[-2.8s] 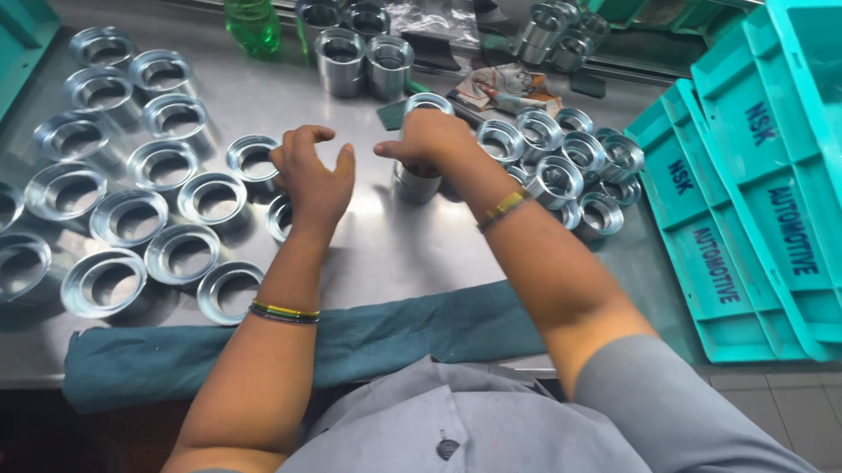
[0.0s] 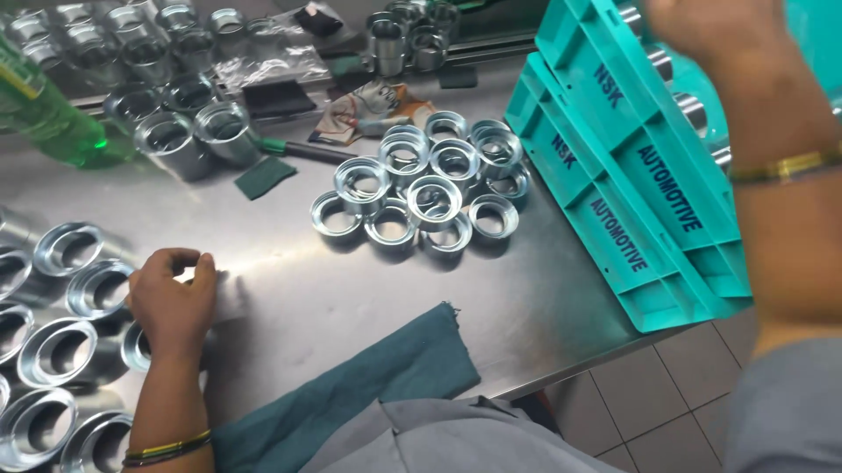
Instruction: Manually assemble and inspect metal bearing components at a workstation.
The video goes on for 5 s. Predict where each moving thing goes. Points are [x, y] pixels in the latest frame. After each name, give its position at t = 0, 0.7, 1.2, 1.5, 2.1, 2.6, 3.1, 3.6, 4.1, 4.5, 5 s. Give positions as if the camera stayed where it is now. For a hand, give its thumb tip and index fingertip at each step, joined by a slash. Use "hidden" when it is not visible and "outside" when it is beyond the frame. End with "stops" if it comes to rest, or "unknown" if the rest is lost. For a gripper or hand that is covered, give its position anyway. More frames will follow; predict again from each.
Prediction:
bunch of steel bearing rings: [410, 210] [392, 206] [416, 215] [414, 232] [732, 18] [699, 67] [691, 75] stops
bunch of steel bearing rings: [479, 158] [479, 158] [479, 158] [479, 158] [479, 158] [479, 158] [465, 151] [474, 149] [476, 132] outside [747, 56]
left hand: [206, 260]/[195, 264] [206, 260]/[194, 262] [222, 255]/[210, 260] [215, 256]/[203, 264] [222, 271]/[205, 277] [228, 262]/[212, 268] [232, 262]/[217, 262] [237, 260]/[223, 260] [237, 259]/[222, 259] [235, 257]/[220, 261] [228, 271]/[208, 275]
right hand: [622, 9]/[631, 5] [400, 245]/[369, 186] [427, 242]/[411, 222] [431, 261]/[424, 241] [714, 35]/[717, 14] [701, 44]/[734, 29] [464, 186]/[454, 158] [476, 189]/[468, 162] [478, 167]/[486, 135] outside [742, 31]/[740, 45]

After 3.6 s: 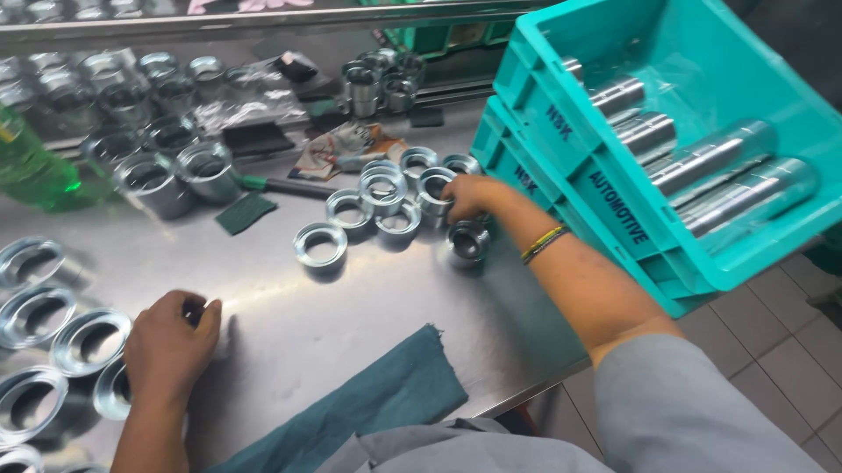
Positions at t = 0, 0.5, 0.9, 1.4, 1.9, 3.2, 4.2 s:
bunch of steel bearing rings: [447, 188] [449, 172] [633, 25] [673, 107] [648, 95] [661, 99] [661, 99]
bunch of steel bearing rings: [379, 201] [379, 201] [379, 201] [379, 201] [379, 201] [371, 197] [433, 228]
left hand: [219, 305]/[203, 305] [218, 303]/[200, 304] [215, 301]/[198, 306] [202, 317]/[179, 322] [198, 313]/[179, 320] [227, 307]/[209, 307] [230, 304]/[211, 305]
right hand: [451, 224]/[442, 199] [453, 204]/[459, 175] [636, 32]/[637, 5] [666, 88]/[666, 98] [645, 72]/[660, 81] [394, 218]/[371, 198] [434, 255]/[434, 239]

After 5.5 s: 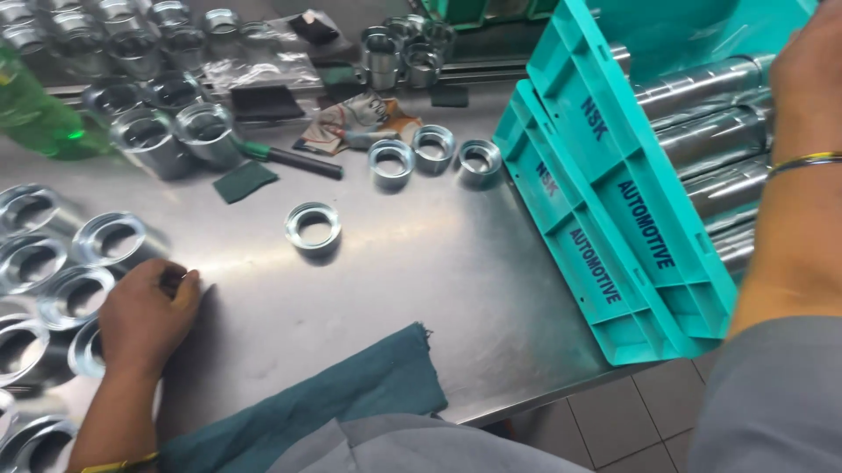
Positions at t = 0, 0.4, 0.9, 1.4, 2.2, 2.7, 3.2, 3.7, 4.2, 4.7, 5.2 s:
bunch of steel bearing rings: [760, 105] [761, 81] hidden hidden hidden hidden hidden hidden hidden hidden hidden
steel bearing ring: [479, 160] [479, 160] [476, 143] [329, 189] outside [712, 14] [679, 34] [679, 34] [679, 34] hidden hidden
steel bearing ring: [313, 227] [313, 227] [313, 227] [313, 227] outside [683, 27] [653, 40] [653, 40] [653, 40] hidden hidden
steel bearing ring: [433, 147] [433, 147] [433, 147] [433, 147] [433, 147] [433, 147] [439, 143] [412, 141] outside [728, 50] hidden
steel bearing ring: [391, 162] [391, 162] [391, 162] [391, 162] [391, 162] [391, 162] [391, 162] [404, 166] outside [694, 57] hidden
left hand: [195, 275]/[179, 276] [202, 268]/[189, 271] [205, 265]/[192, 269] [218, 269]/[203, 268] [221, 272]/[206, 267] [220, 267]/[203, 263] [215, 271]/[199, 268] [218, 260]/[204, 256] [215, 263]/[200, 260] [183, 278]/[164, 280] [198, 284]/[183, 283]
right hand: [789, 33]/[807, 35] [766, 50]/[774, 29] [442, 176]/[447, 131] [325, 227]/[300, 196] outside outside [433, 153]/[427, 120] [398, 172]/[389, 129] outside [697, 29]/outside [647, 85]/[640, 24]

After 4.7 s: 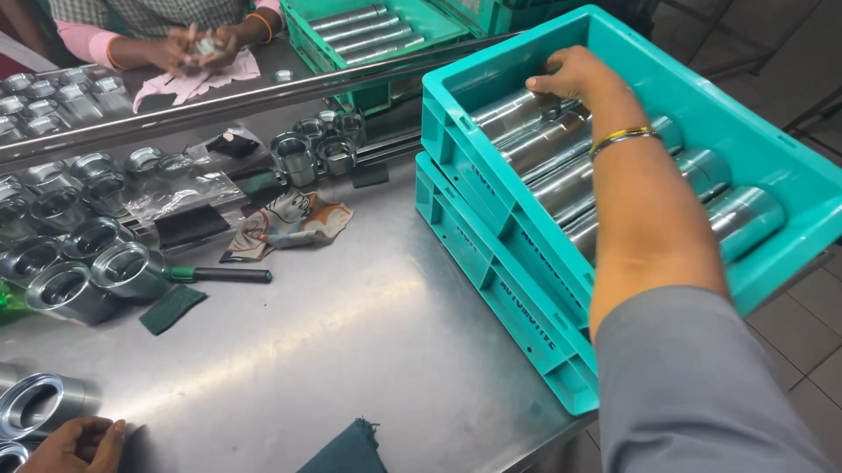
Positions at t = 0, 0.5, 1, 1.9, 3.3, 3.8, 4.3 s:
steel bearing ring: hidden [496, 115] [516, 107] [232, 179] [54, 231] stops
left hand: [122, 425]/[101, 433] [132, 430]/[116, 434] [129, 412]/[111, 417] [126, 417]/[105, 420] stops
right hand: [532, 85]/[547, 55] [507, 137]/[487, 92] [513, 119]/[503, 89] [204, 169]/[211, 153] [497, 127]/[513, 82] unknown

